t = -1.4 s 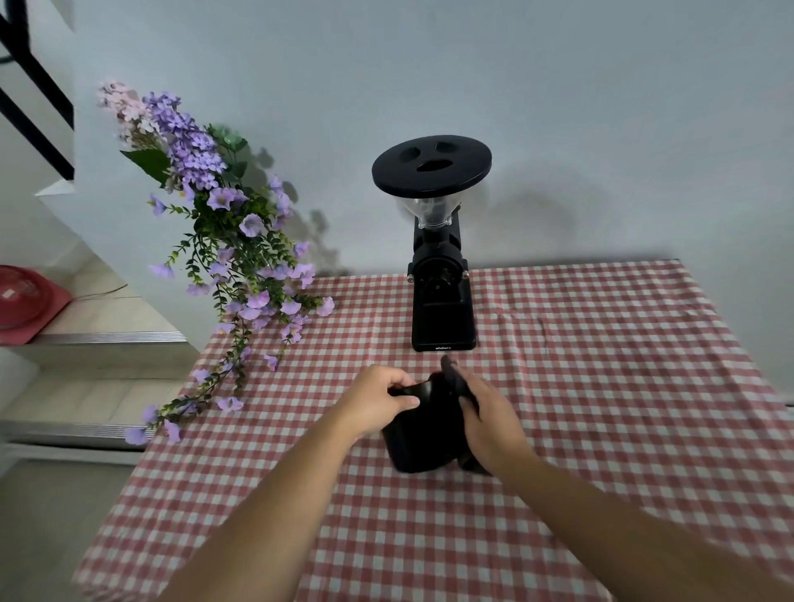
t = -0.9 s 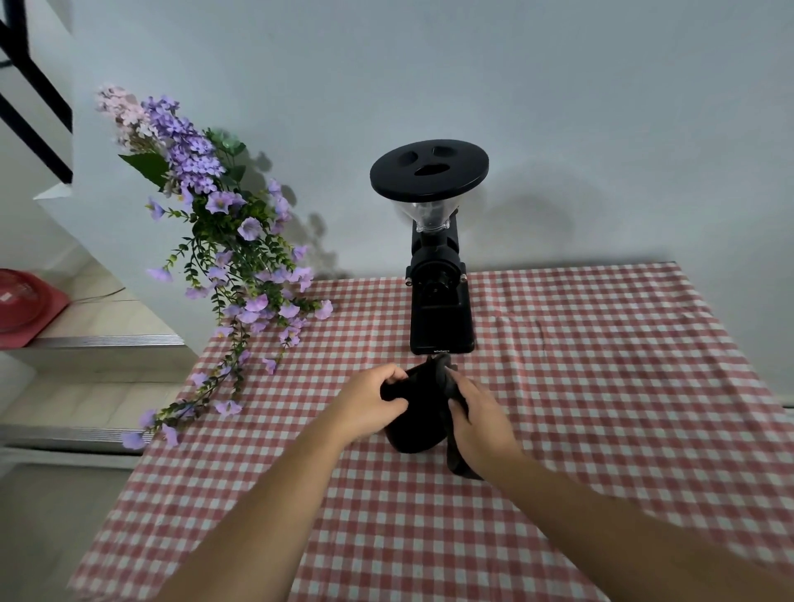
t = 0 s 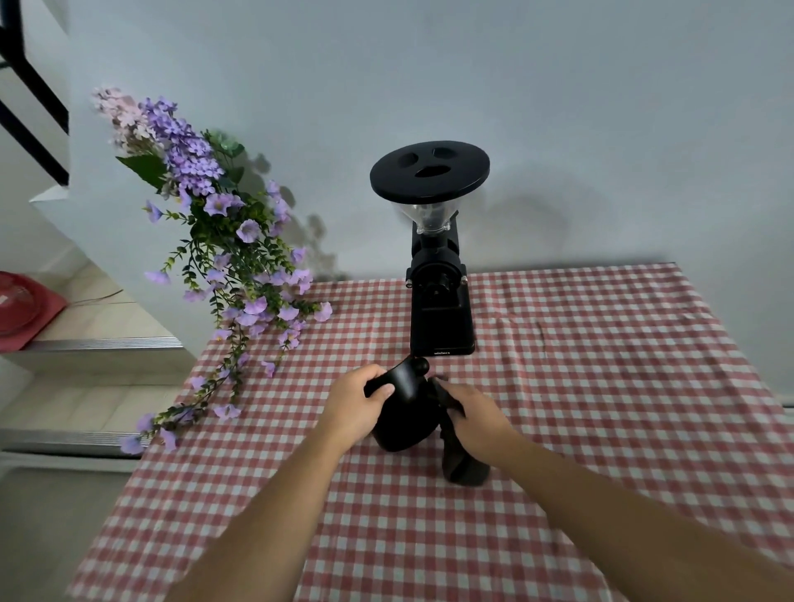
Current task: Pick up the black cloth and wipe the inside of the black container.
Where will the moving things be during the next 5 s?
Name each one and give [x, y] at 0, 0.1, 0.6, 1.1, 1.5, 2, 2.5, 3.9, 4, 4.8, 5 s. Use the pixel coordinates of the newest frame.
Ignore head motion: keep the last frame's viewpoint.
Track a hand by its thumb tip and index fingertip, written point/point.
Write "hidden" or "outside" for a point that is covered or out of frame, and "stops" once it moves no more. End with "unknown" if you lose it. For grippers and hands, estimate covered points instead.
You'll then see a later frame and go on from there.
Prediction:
black container: [404, 406] [407, 408] [467, 412] [454, 411] [453, 410] [454, 411] [457, 408] [465, 406] stops
black cloth: [457, 443] [492, 452] [510, 421] [505, 373] [510, 380] [495, 423] [516, 405] [563, 411] [534, 421] [507, 433] [528, 481]
left hand: [390, 384]/[397, 384] [395, 384]/[402, 383] [440, 405]/[449, 405] [478, 441]/[449, 369] [477, 435]/[446, 366] [475, 437]/[437, 367] [473, 439]/[436, 379] [478, 442]/[447, 363] [481, 443]/[454, 364] stops
right hand: [449, 405]/[428, 379] [467, 409]/[446, 403] [494, 395]/[465, 376] [465, 415]/[434, 404] [464, 411]/[437, 394] [458, 381]/[445, 371] [483, 383]/[465, 394] [543, 386]/[510, 388] [520, 387]/[489, 379] [503, 416]/[486, 398] [508, 425]/[492, 432]

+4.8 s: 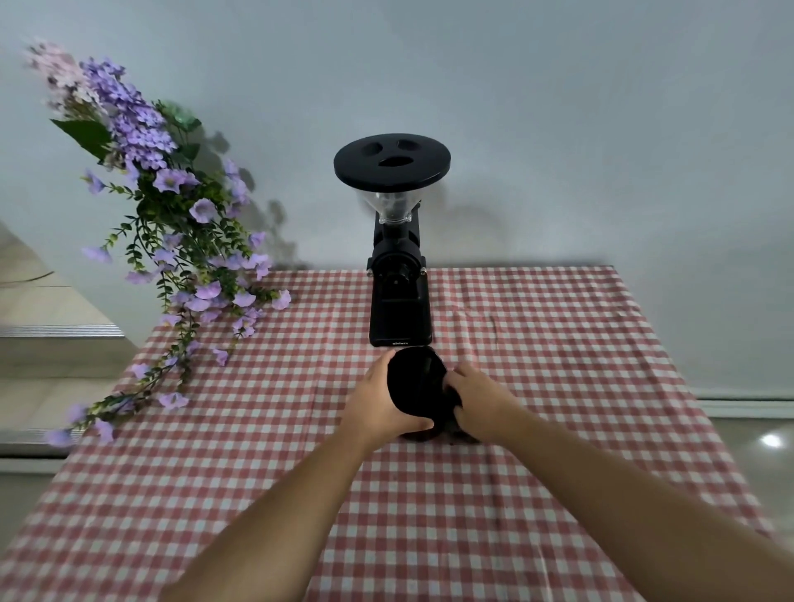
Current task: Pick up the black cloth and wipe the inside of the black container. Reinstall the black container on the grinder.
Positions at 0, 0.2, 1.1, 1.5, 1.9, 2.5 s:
black container: [418, 391] [418, 390] [412, 391] [408, 389] [410, 389] [444, 361]
black cloth: [458, 416] [475, 460] [534, 411] [535, 436] [525, 427] [525, 427]
left hand: [436, 424]/[412, 350] [437, 423]/[414, 352] [413, 426]/[395, 340] [406, 421]/[385, 343] [394, 410]/[375, 389] [403, 362]/[400, 346]
right hand: [455, 402]/[440, 385] [459, 410]/[444, 416] [509, 374]/[507, 375] [495, 382]/[495, 365] [450, 352]/[438, 335] [487, 350]/[476, 339]

